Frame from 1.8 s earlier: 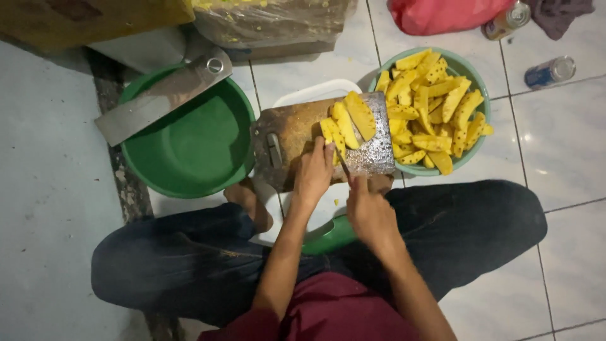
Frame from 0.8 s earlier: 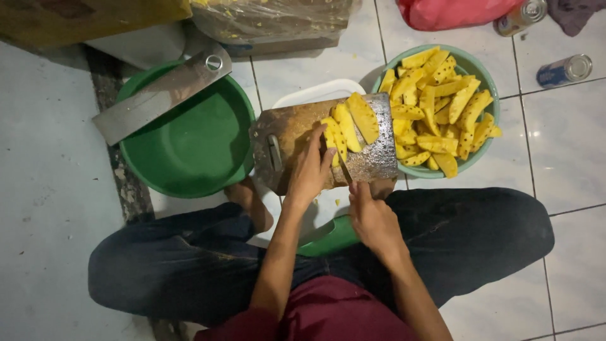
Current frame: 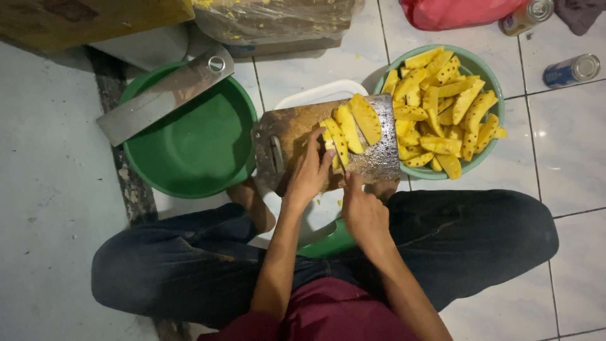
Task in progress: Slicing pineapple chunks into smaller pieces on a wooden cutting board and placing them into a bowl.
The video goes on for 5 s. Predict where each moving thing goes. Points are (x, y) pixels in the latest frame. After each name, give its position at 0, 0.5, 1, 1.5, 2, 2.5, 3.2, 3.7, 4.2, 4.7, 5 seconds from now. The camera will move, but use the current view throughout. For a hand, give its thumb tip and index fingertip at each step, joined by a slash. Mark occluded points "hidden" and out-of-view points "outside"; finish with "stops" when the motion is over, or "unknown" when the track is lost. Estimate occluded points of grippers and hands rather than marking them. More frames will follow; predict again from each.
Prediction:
pink-handled knife: (344, 171) (344, 166) (347, 170) (339, 165) (356, 159) (356, 170) (344, 184) (335, 159) (336, 164) (340, 170) (335, 169)
left hand: (332, 148)/(324, 128) (332, 145)/(325, 123) (334, 148)/(322, 127) (336, 156)/(326, 133) (341, 160)/(331, 142) (339, 157)/(325, 131) (328, 155)/(313, 135) (331, 158)/(318, 136) (330, 156)/(320, 139) stops
right hand: (348, 192)/(351, 185) (342, 176)/(348, 176) (346, 184)/(349, 176) (345, 188)/(341, 166) (367, 186)/(359, 159) (367, 208)/(363, 177) (353, 223)/(348, 188) (346, 198)/(338, 162) (347, 202)/(341, 167) (345, 205)/(341, 178) (336, 194)/(336, 167)

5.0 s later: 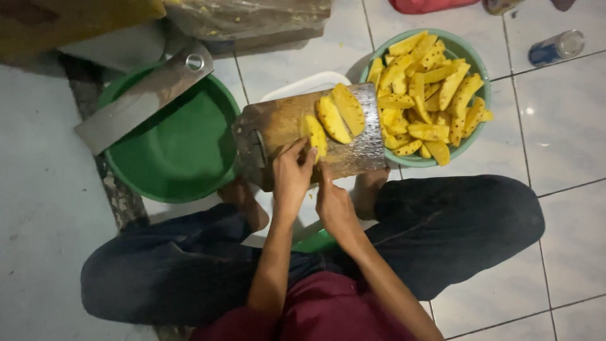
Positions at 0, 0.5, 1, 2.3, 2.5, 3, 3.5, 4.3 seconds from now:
pink-handled knife: (322, 165) (319, 159) (323, 155) (325, 162) (365, 161) (365, 161) (368, 161) (542, 159)
narrow pineapple wedge: (315, 135) (313, 130) (315, 132) (293, 134) (289, 134) (299, 124) (304, 129) (421, 149)
left hand: (316, 150)/(307, 138) (314, 148)/(307, 141) (318, 147)/(308, 140) (296, 147)/(288, 144) (310, 141)/(276, 127) (297, 138)/(284, 121) (303, 134)/(293, 125) (420, 139)/(411, 129)
right hand: (325, 190)/(323, 163) (331, 195)/(324, 173) (334, 186)/(325, 157) (328, 184)/(332, 185) (361, 182)/(363, 182) (357, 180)/(363, 189) (356, 184)/(360, 188) (491, 183)/(479, 177)

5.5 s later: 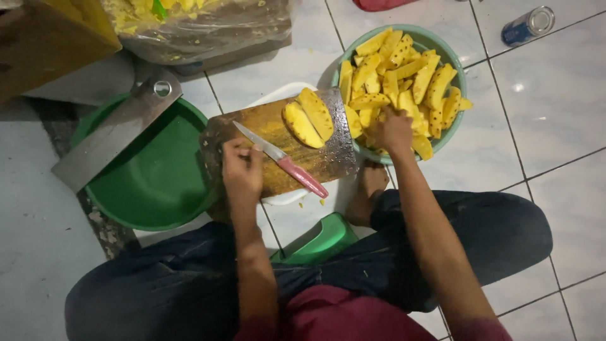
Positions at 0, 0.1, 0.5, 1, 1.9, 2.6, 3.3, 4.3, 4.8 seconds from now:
pair of pineapple slices: (309, 119) (309, 119) (306, 111) (315, 115) (300, 109) (414, 85) (405, 95) hidden hidden
left hand: (261, 148)/(246, 141) (269, 149)/(250, 139) (293, 124)/(275, 107) (313, 130)/(293, 98) (299, 110)/(272, 100) (348, 125)/(326, 103) (338, 143)/(323, 114) stops
right hand: (376, 123)/(380, 107) (365, 125)/(371, 105) (304, 125)/(318, 91) (314, 141)/(322, 94) (295, 130)/(310, 95) (404, 94)/(420, 76) (368, 113)/(371, 109) (370, 109)/(374, 94) (360, 114)/(371, 98)

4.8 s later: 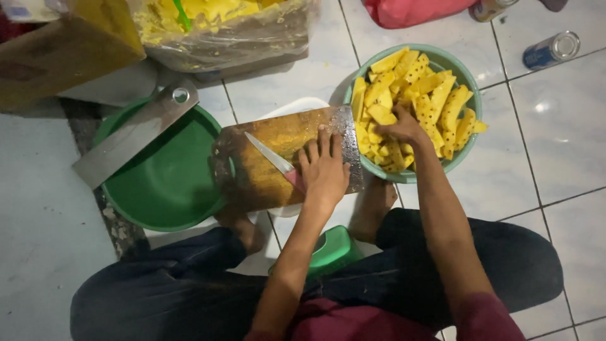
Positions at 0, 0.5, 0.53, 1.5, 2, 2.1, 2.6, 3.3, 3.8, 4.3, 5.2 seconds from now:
small pineapple slice: hidden hidden hidden (473, 80) (513, 29) (513, 29) (516, 40) (517, 32) hidden hidden hidden
left hand: (348, 166)/(335, 134) (346, 165)/(335, 134) (346, 165)/(336, 135) (347, 167)/(336, 134) (350, 169)/(339, 136) (350, 166)/(340, 134) (344, 190)/(334, 154) (352, 169)/(339, 139) (347, 163)/(340, 136) (346, 164)/(340, 137) (362, 153)/(361, 135)
right hand: (377, 130)/(390, 114) (378, 133)/(388, 113) (379, 133)/(388, 114) (459, 107)/(461, 100) (496, 83)/(495, 84) (497, 86)/(496, 87) (496, 62)/(517, 44) (502, 69)/(527, 46) (412, 113)/(412, 99) (389, 151)/(397, 135) (372, 116)/(387, 110)

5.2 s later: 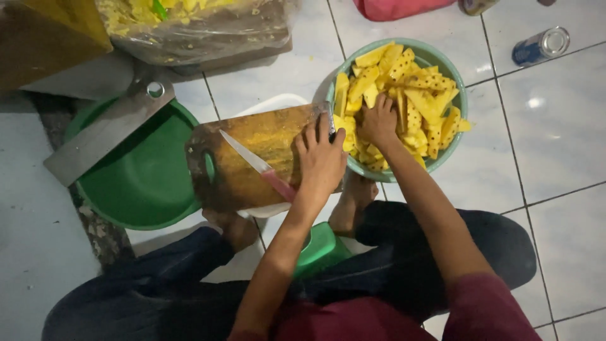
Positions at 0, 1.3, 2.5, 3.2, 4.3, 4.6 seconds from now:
left hand: (343, 152)/(343, 133) (346, 157)/(343, 137) (292, 159)/(278, 133) (320, 170)/(300, 131) (320, 167)/(307, 135) (320, 170)/(309, 138)
right hand: (357, 111)/(374, 106) (361, 118)/(367, 110) (328, 147)/(327, 132) (361, 125)/(358, 123) (364, 115)/(369, 115) (358, 114)/(366, 106)

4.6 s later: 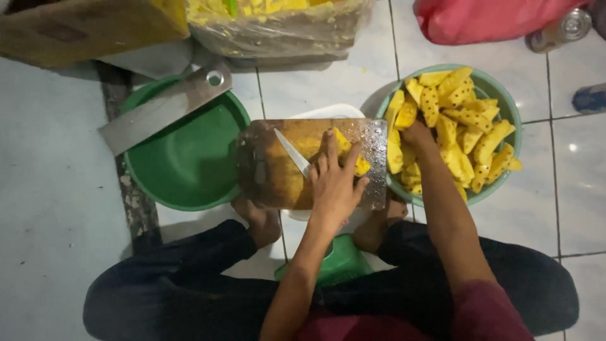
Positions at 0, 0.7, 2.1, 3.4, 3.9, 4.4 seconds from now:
large spotted pineapple chunk: hidden hidden hidden (331, 160) (309, 150) (289, 158)
short pineapple chunk: hidden hidden hidden (332, 184) (323, 195) (318, 193)
left hand: (365, 178)/(359, 145) (366, 181)/(362, 147) (369, 173)/(356, 144) (325, 166)/(317, 144) (306, 164)/(293, 146) (286, 171)/(272, 159)
right hand: (395, 128)/(404, 121) (405, 122)/(409, 122) (394, 144)/(411, 120) (334, 200)/(346, 155) (357, 190)/(354, 169) (317, 212)/(314, 182)

